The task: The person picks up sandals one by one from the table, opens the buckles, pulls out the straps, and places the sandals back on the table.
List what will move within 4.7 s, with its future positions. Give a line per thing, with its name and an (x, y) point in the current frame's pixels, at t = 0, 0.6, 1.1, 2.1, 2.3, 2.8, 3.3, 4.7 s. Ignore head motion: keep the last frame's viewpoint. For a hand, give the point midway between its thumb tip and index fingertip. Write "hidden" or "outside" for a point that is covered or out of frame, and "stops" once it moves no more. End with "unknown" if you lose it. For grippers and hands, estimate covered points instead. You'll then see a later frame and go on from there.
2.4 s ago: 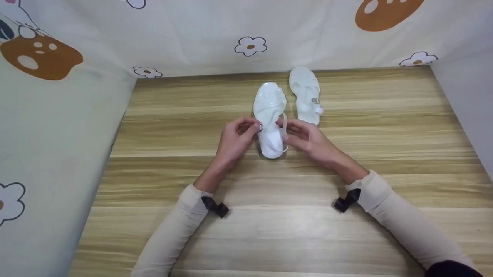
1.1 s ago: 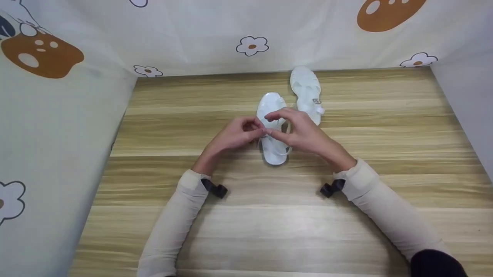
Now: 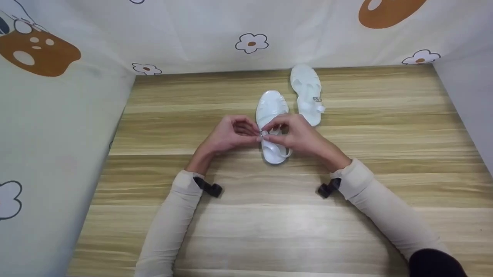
left hand: (256, 138) (258, 138) (261, 137) (261, 138) (261, 139) (261, 139) (260, 139) (266, 136)

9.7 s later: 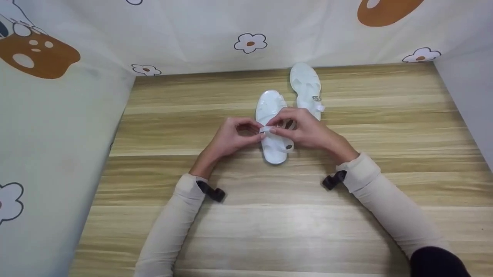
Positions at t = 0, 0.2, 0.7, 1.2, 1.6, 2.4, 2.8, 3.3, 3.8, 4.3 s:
white sandal: (273, 127) (272, 127) (273, 127) (273, 127) (273, 127) (273, 127) (272, 118) (269, 105) (266, 98) (266, 97)
left hand: (261, 135) (262, 134) (259, 131) (253, 132) (257, 137) (262, 137) (260, 128) (258, 116) (254, 105) (252, 103)
right hand: (266, 131) (265, 131) (270, 120) (284, 125) (283, 129) (278, 131) (278, 122) (274, 111) (269, 102) (272, 98)

